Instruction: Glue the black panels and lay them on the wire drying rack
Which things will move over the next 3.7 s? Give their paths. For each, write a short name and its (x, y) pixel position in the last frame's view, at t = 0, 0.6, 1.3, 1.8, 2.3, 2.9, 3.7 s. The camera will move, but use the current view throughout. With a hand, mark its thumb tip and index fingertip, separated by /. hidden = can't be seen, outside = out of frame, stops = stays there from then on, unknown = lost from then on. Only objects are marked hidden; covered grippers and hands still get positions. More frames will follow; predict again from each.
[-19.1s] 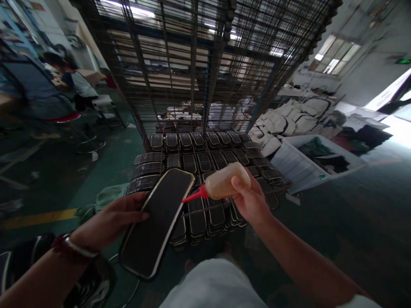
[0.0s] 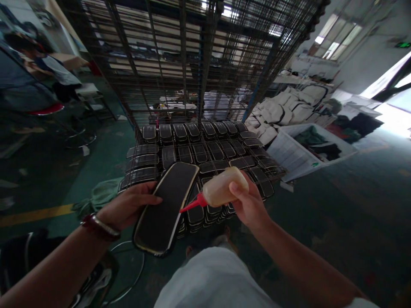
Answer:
glue squeeze bottle with red nozzle: (222, 189) (216, 197) (204, 167) (207, 167) (241, 164) (325, 173) (319, 171)
black panel with white trim: (167, 207) (161, 196) (171, 197) (173, 197) (188, 180) (259, 154) (265, 149)
left hand: (167, 202)/(174, 188) (160, 192)/(166, 180) (167, 200)/(169, 187) (168, 204)/(174, 186) (185, 187)/(183, 173) (258, 157)/(255, 152) (261, 148)/(257, 147)
right hand: (230, 183)/(228, 175) (224, 197)/(223, 176) (210, 159)/(211, 160) (210, 162)/(212, 154) (251, 156)/(241, 159) (332, 173)/(328, 172) (323, 169)/(320, 169)

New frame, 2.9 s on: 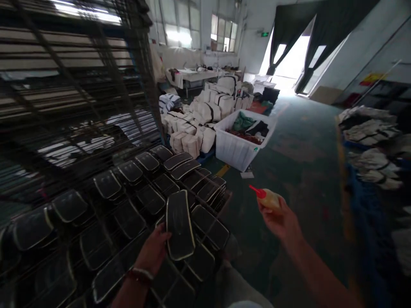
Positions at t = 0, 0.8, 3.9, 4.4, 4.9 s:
glue squeeze bottle with red nozzle: (269, 199) (263, 181) hidden hidden hidden
black panel with white trim: (180, 224) (200, 183) hidden hidden hidden
left hand: (177, 237)/(175, 221) (192, 188)/(189, 186) unknown
right hand: (275, 198)/(270, 194) (265, 177)/(263, 177) unknown

